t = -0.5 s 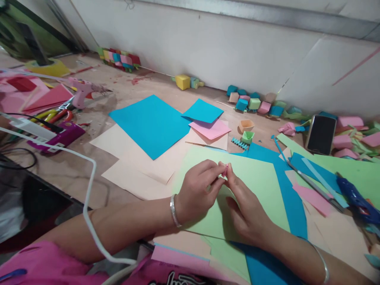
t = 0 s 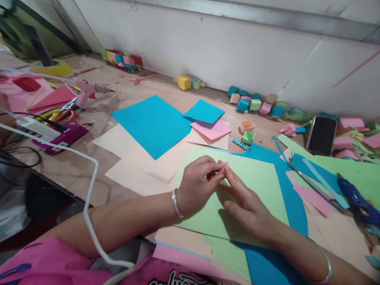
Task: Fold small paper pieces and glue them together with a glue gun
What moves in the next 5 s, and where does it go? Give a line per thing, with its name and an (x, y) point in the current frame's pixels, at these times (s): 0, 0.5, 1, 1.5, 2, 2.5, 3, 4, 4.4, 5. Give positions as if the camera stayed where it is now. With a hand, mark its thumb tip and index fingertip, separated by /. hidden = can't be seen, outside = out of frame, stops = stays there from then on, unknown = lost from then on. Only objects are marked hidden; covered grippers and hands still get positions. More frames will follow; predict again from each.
small pink paper piece: (222, 170) (232, 175) (230, 178) (230, 178) (231, 180) (231, 182) (230, 175) (230, 175) (229, 175) (232, 179)
left hand: (226, 171)/(228, 170) (227, 178)/(233, 178) (226, 179)/(229, 181) (226, 180)/(229, 182) (231, 182)/(230, 182) (233, 185)/(234, 188) (229, 177)/(231, 180) (226, 180)/(228, 173) (224, 176)/(225, 180) (233, 182)/(232, 185)
right hand: (228, 202)/(225, 166) (235, 180)/(232, 173) (236, 181)/(233, 181) (237, 181)/(234, 183) (240, 179)/(236, 182) (237, 181)/(232, 182) (236, 182)/(231, 174) (242, 176)/(236, 178) (236, 180)/(232, 181) (238, 181)/(236, 185)

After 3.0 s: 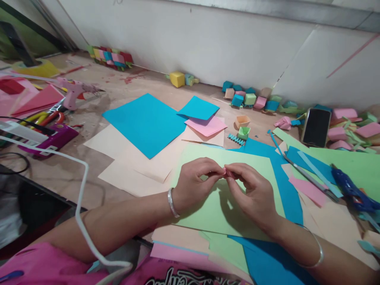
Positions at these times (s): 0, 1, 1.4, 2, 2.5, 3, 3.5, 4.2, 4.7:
right hand: (231, 178)/(225, 170) (236, 172)/(230, 174) (231, 176)/(227, 178) (233, 177)/(231, 182) (230, 179)/(226, 176) (232, 177)/(226, 173) (230, 183)/(223, 171) (236, 172)/(230, 171) (237, 171)/(231, 175)

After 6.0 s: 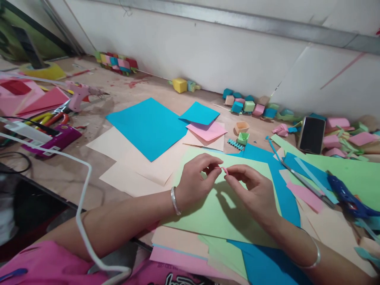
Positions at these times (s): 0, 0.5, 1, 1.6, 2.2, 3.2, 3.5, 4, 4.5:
small pink paper piece: (225, 170) (225, 171) (220, 177) (220, 176) (220, 175) (220, 174) (220, 175) (220, 173) (223, 171)
left hand: (220, 169)/(223, 166) (221, 171)/(219, 176) (217, 176)/(218, 179) (219, 175)/(219, 178) (219, 174)/(215, 178) (218, 175)/(219, 178) (217, 173)/(215, 177) (216, 173)/(215, 177) (220, 170)/(222, 172)
right hand: (229, 177)/(227, 173) (227, 177)/(228, 169) (223, 179)/(221, 179) (222, 179)/(220, 176) (223, 178)/(221, 177) (224, 177)/(221, 178) (223, 176)/(221, 177) (223, 176)/(221, 176) (224, 174)/(224, 166)

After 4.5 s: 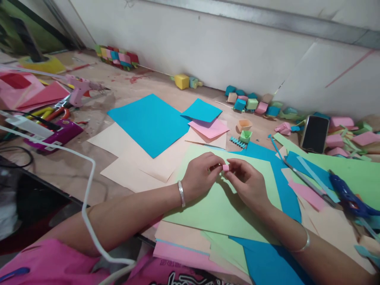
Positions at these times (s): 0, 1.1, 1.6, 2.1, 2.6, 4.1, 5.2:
small pink paper piece: (226, 168) (224, 171) (225, 170) (224, 173) (223, 173) (222, 182) (226, 178)
left hand: (223, 167)/(225, 169) (231, 178)/(227, 165) (231, 175)/(229, 166) (230, 177)/(227, 168) (227, 178)/(225, 171) (226, 190)/(224, 178) (231, 182)/(226, 181)
right hand: (226, 171)/(227, 163) (232, 178)/(230, 182) (233, 179)/(229, 179) (231, 181)/(230, 184) (230, 183)/(226, 183) (222, 188)/(231, 185) (233, 179)/(233, 185)

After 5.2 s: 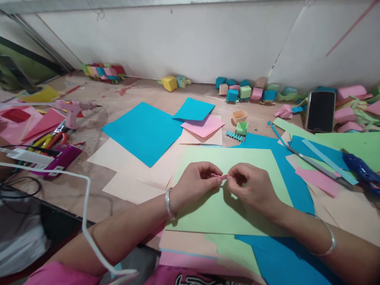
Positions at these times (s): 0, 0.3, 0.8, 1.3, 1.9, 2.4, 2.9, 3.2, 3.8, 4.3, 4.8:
left hand: (229, 182)/(224, 181) (227, 184)/(224, 186) (224, 183)/(225, 189) (218, 179)/(220, 187) (219, 173)/(224, 170) (223, 179)/(226, 171) (222, 178)/(221, 174) (219, 177)/(218, 179) (218, 177)/(224, 179) (219, 179)/(223, 183) (220, 170)/(216, 165)
right hand: (232, 178)/(232, 184) (231, 178)/(234, 186) (230, 183)/(226, 189) (228, 189)/(218, 184) (228, 174)/(228, 177) (227, 174)/(225, 171) (227, 180)/(225, 182) (226, 180)/(227, 183) (228, 177)/(226, 180) (226, 178)/(224, 182) (224, 176)/(221, 176)

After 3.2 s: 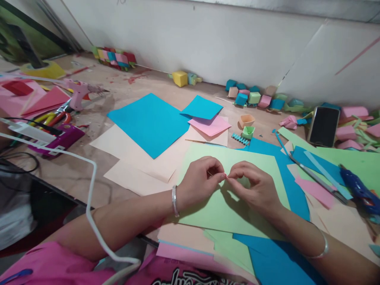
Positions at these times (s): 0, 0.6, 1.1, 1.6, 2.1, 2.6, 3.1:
small pink paper piece: (226, 177) (228, 175) (227, 176) (226, 171) (268, 218) outside outside
left hand: (224, 176)/(223, 178) (223, 176)/(229, 178) (224, 178)/(227, 182) (227, 169)/(223, 163) (278, 234)/(262, 229) outside outside
right hand: (231, 179)/(231, 183) (233, 176)/(232, 179) (231, 178)/(229, 181) (230, 175)/(227, 175) (264, 231)/(264, 229) outside/(310, 278) outside/(340, 281)

